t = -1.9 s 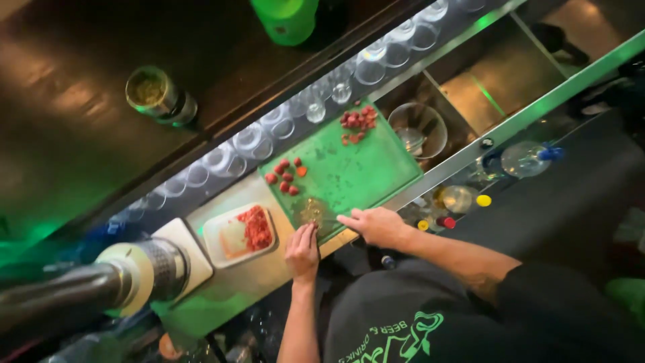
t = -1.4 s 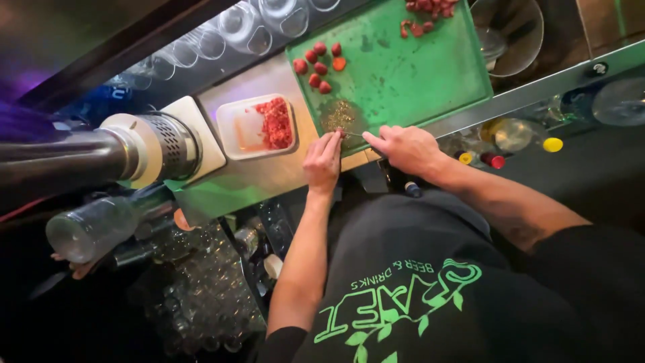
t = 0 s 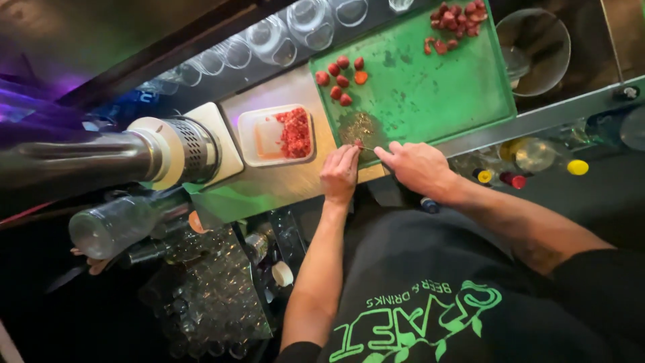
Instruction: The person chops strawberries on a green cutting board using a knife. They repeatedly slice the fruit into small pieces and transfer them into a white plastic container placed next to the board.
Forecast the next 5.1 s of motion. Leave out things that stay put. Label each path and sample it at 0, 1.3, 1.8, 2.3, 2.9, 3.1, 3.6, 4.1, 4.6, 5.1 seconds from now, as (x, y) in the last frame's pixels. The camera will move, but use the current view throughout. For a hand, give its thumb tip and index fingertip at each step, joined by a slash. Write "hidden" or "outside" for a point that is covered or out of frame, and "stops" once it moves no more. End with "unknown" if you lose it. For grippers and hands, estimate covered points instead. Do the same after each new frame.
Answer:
small kitchen knife: (374, 150) (395, 156) (381, 146) (372, 147) (368, 148) (366, 140) (365, 145) (363, 146) (362, 150) (382, 149)
left hand: (358, 150)/(357, 147) (362, 146)/(354, 135) (364, 143)/(360, 133) (363, 140)/(361, 136) (357, 140)/(358, 137) (356, 140)/(357, 137) (356, 140)/(356, 138) (355, 141)/(355, 139) (353, 141)/(354, 139) (338, 145)/(341, 139)
right hand: (398, 163)/(378, 153) (426, 174)/(403, 157) (396, 170)/(383, 150) (385, 171)/(374, 151) (380, 173)/(368, 151) (374, 163)/(364, 139) (375, 170)/(364, 147) (373, 169)/(363, 148) (375, 172)/(363, 152) (394, 162)/(393, 153)

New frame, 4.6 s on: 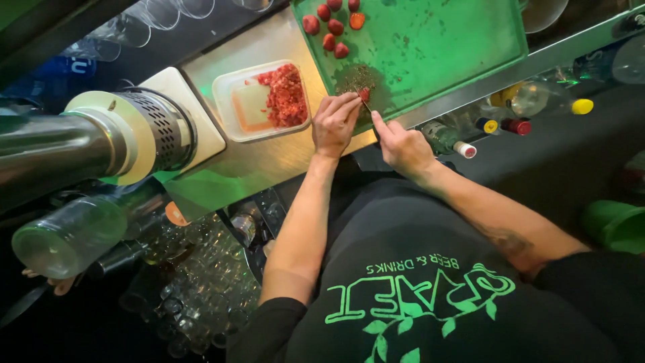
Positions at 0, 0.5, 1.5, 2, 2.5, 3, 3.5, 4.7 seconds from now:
small kitchen knife: (369, 111) (394, 108) (359, 102) (360, 116) (398, 101) (434, 96) (446, 54) (397, 93)
small strawberry piece: (365, 95) (363, 97) (335, 102) hidden hidden hidden hidden hidden
strawberry half: (357, 20) (357, 20) (357, 20) (357, 20) (357, 20) (357, 20) (368, 43) (371, 91)
left hand: (361, 101)/(361, 99) (346, 108)/(349, 100) (317, 145)/(306, 139) (270, 142)/(244, 132) (342, 112)/(335, 97) (356, 37)/(358, 18) (377, 50)/(372, 41) (374, 105)/(377, 95)
right hand: (385, 135)/(370, 113) (409, 122)/(407, 111) (384, 106)/(369, 103) (378, 121)/(372, 119) (421, 106)/(412, 100) (455, 108)/(449, 98) (460, 60)/(455, 55) (431, 101)/(406, 91)

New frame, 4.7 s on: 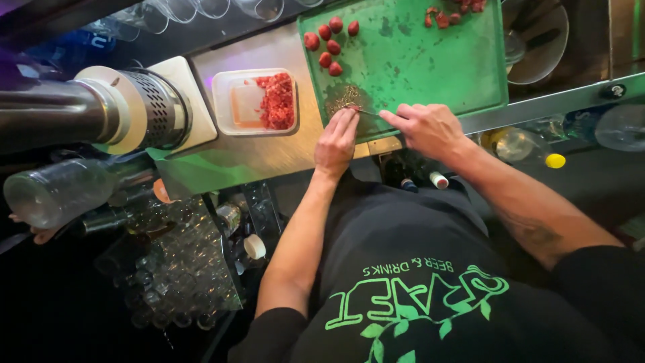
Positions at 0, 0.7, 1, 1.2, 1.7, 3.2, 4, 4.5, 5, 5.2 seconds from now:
small kitchen knife: (377, 115) (382, 116) (374, 116) (377, 118) (371, 116) (370, 119) (376, 125) (372, 123) (389, 132) (400, 128)
left hand: (353, 122)/(358, 113) (353, 122)/(355, 114) (353, 122)/(355, 115) (352, 122)/(355, 115) (352, 123)/(355, 116) (350, 128)/(353, 119) (349, 121)/(347, 118) (348, 119)/(345, 119) (348, 118)/(344, 109) (354, 111)/(345, 89)
right hand: (406, 127)/(385, 115) (417, 135)/(392, 118) (404, 131)/(382, 118) (410, 135)/(388, 120) (400, 130)/(379, 120) (398, 130)/(377, 122) (407, 141)/(386, 129) (404, 138)/(382, 128) (423, 147)/(399, 136) (419, 149)/(406, 130)

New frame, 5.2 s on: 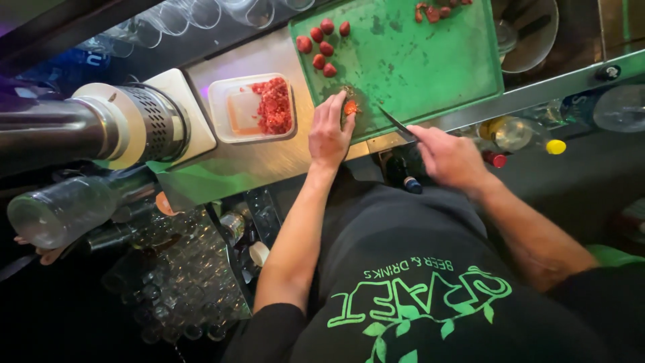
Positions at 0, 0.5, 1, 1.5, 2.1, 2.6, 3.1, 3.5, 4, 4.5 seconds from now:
small kitchen knife: (400, 126) (367, 120) (361, 121) (358, 116) (355, 115) (352, 115) (351, 117) (336, 111) (276, 114) (380, 101)
left hand: (353, 112)/(343, 91) (354, 113)/(351, 102) (351, 108)/(351, 106) (350, 108)/(349, 105) (346, 110)/(346, 107) (345, 111)/(344, 109) (343, 112)/(343, 110) (339, 117)/(337, 110) (334, 135)/(336, 133) (334, 129)/(333, 118)
right hand: (420, 146)/(406, 128) (382, 145)/(370, 125) (376, 149)/(365, 128) (370, 145)/(360, 122) (368, 145)/(359, 124) (366, 147)/(356, 125) (366, 146)/(354, 126) (360, 136)/(343, 120) (293, 117)/(293, 111) (394, 118)/(390, 107)

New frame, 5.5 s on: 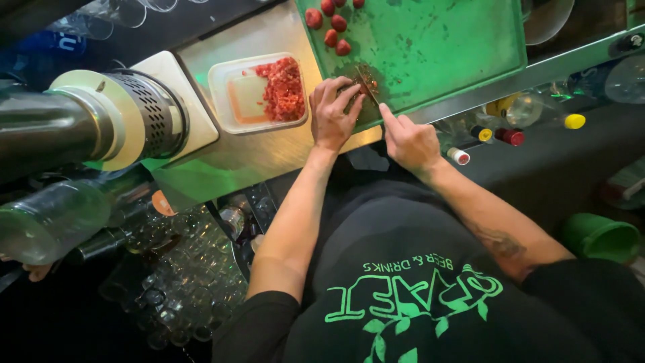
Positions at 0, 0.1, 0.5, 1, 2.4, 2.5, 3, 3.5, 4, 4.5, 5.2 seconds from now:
small kitchen knife: (375, 99) (376, 98) (371, 106) (403, 110) (383, 99) (411, 99) (444, 106) (423, 106) (394, 109) (385, 107) (390, 114)
red strawberry: (343, 47) (343, 47) (343, 47) (343, 47) (343, 47) (343, 47) (345, 46) (361, 99) stops
left hand: (363, 95)/(359, 88) (363, 95)/(358, 89) (361, 95)/(359, 91) (346, 99)/(350, 89) (321, 162)/(323, 155) (328, 145)/(327, 135) (342, 43)/(344, 43) (372, 104)/(366, 92) (370, 103)/(365, 94) stops
right hand: (390, 125)/(378, 105) (393, 127)/(382, 107) (391, 134)/(380, 115) (431, 117)/(419, 108) (404, 96)/(401, 98) (435, 102)/(428, 100) (463, 115)/(460, 106) (440, 119)/(432, 104) (416, 126)/(404, 111) (406, 125)/(390, 107) (417, 133)/(400, 117)

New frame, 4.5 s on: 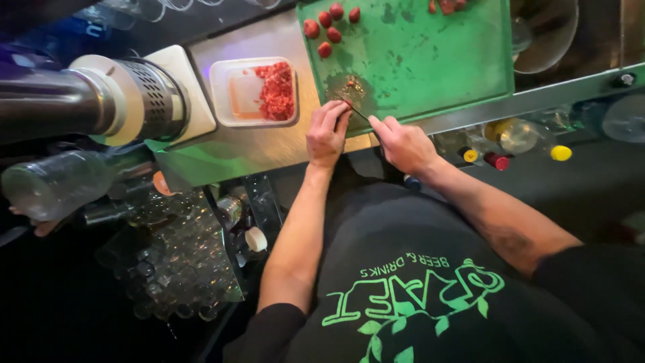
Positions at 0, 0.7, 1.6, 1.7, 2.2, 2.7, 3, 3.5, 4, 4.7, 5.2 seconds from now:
small kitchen knife: (364, 116) (367, 123) (365, 126) (363, 125) (366, 130) (385, 139) (387, 131) (398, 127) (397, 120) (379, 117) (387, 122)
red strawberry: (347, 104) (345, 105) (342, 106) (341, 105) (341, 106) (342, 111) (341, 111) (340, 109) (343, 94) (339, 115) (337, 115)
left hand: (351, 111)/(347, 104) (347, 112)/(343, 106) (342, 113)/(339, 108) (342, 113)/(339, 109) (337, 107)/(333, 101) (351, 114)/(347, 105) (355, 119)/(355, 111) (347, 115)/(339, 101) (355, 109)/(354, 102) (358, 116)/(355, 113) (357, 114)/(354, 114)
right hand: (383, 135)/(368, 117) (391, 144)/(375, 127) (390, 146)/(374, 130) (387, 146)/(371, 129) (393, 149)/(376, 131) (408, 156)/(398, 144) (407, 148)/(399, 136) (411, 135)/(401, 124) (417, 134)/(408, 122) (411, 133)/(389, 120) (420, 138)/(398, 124)

